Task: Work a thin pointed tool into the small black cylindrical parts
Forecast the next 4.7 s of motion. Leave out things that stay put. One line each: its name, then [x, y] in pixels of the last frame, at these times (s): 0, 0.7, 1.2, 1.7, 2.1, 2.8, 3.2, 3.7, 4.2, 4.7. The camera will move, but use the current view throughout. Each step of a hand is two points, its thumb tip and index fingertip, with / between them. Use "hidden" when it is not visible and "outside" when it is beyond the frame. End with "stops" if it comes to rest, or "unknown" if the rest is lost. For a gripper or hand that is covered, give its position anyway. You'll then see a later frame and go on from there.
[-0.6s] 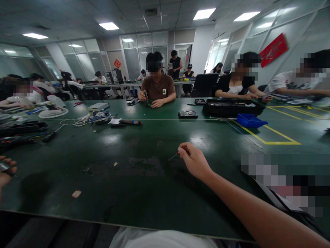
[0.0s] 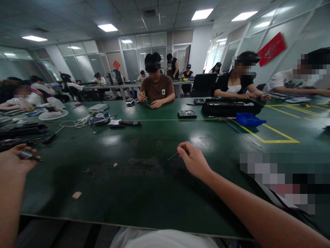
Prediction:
black and silver cylindrical part with pointed tip: hidden [143, 141] [164, 150] [165, 151] [165, 151] [166, 152] [166, 152] [164, 151] [166, 151] [166, 154]
thin pointed tool with red handle: [177, 153] [185, 142] [187, 145] [181, 147] [181, 148] [182, 148] [182, 149] [180, 146] [185, 144] [182, 148]
right hand: [179, 148]/[178, 150] [185, 142]/[185, 140] [192, 141]/[191, 141] [186, 145]/[184, 143] [182, 145]/[185, 148] [185, 144]/[182, 143] [185, 144]/[181, 142] [184, 143]/[183, 143] [191, 137]/[188, 141] [184, 145]/[183, 146]

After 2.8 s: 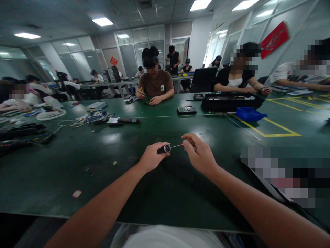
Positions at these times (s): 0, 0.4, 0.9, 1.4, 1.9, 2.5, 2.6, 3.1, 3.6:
black and silver cylindrical part with pointed tip: [165, 149] [165, 149] [163, 148] [165, 148] [165, 151] [160, 143] [157, 140] [166, 157] [169, 158]
small dark round insert: [168, 148] [168, 149] [166, 146] [168, 148] [168, 150] [172, 159] stops
left hand: [169, 154]/[171, 144] [170, 155]/[171, 145] [168, 153]/[169, 143] [169, 154]/[170, 144] [169, 156]/[171, 146] [164, 145]/[164, 138] [161, 142]/[161, 136] [173, 161]/[173, 159] [173, 161]/[174, 159]
right hand: [184, 141]/[181, 140] [184, 140]/[180, 139] [183, 139]/[182, 140] [190, 133]/[187, 137] [184, 141]/[182, 143] [186, 139]/[184, 141] stops

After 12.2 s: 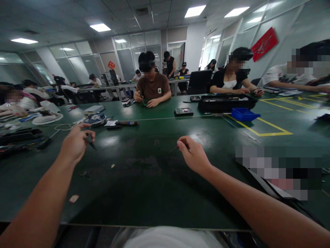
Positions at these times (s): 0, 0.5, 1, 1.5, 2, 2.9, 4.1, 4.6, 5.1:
black and silver cylindrical part with pointed tip: [89, 140] [126, 145] [156, 149] [159, 149] stops
left hand: [90, 138]/[92, 127] [153, 145]/[158, 141] [157, 153]/[160, 144] [162, 154]/[164, 144] stops

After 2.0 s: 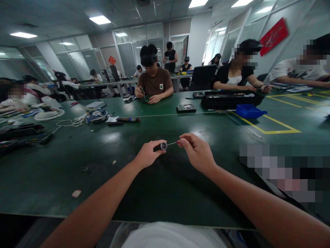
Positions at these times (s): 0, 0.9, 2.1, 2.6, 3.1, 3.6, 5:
right hand: [182, 139]/[179, 139] [181, 136]/[183, 143] [181, 139]/[178, 141] [181, 140]/[177, 138] [180, 142]/[177, 135] [179, 143]/[178, 139] [182, 135]/[187, 150]

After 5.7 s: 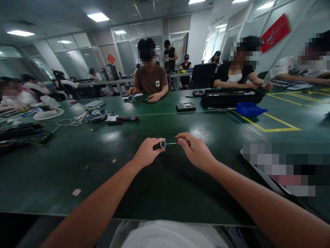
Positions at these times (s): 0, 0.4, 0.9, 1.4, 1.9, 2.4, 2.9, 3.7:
thin pointed tool with red handle: [177, 143] [178, 143] [178, 143] [178, 143] [184, 138] [180, 140] [180, 141] [181, 136]
right hand: [180, 140]/[176, 139] [180, 139]/[176, 140] [180, 140]/[175, 138] [180, 140]/[179, 134] [188, 130]/[187, 134] [182, 137]/[182, 139] [181, 138]/[181, 140] [182, 137]/[180, 134]

